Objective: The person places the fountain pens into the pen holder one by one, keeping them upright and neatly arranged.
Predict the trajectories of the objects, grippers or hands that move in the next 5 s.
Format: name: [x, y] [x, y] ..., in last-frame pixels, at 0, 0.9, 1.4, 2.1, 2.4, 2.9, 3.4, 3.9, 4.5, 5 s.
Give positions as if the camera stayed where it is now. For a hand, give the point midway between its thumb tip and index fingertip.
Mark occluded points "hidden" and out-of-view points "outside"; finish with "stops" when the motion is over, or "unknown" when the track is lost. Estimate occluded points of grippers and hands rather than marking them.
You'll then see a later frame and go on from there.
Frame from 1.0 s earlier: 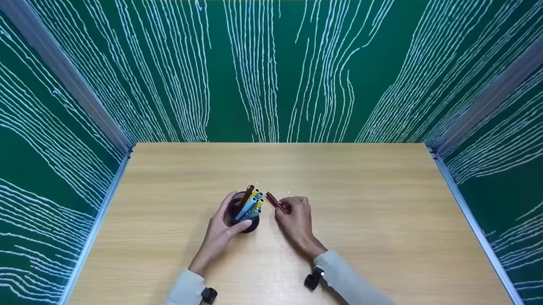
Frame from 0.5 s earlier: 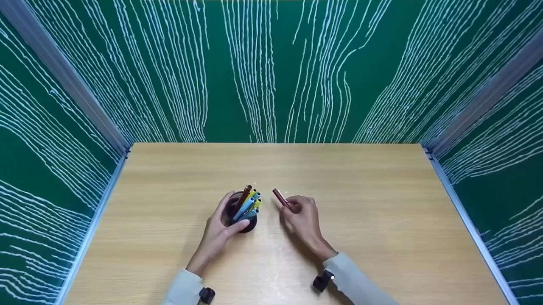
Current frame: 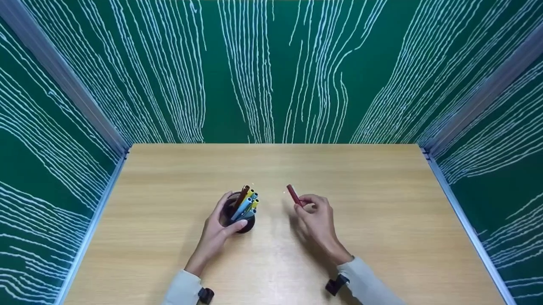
dark red fountain pen: [297, 200] [303, 198] [301, 194] [298, 189] [294, 188] [280, 186] [262, 186] [250, 189] [247, 191] [240, 201]
right hand: [307, 202] [314, 194] [312, 191] [308, 187] [305, 186] [291, 184] [274, 182] [262, 185] [259, 185] [287, 173]

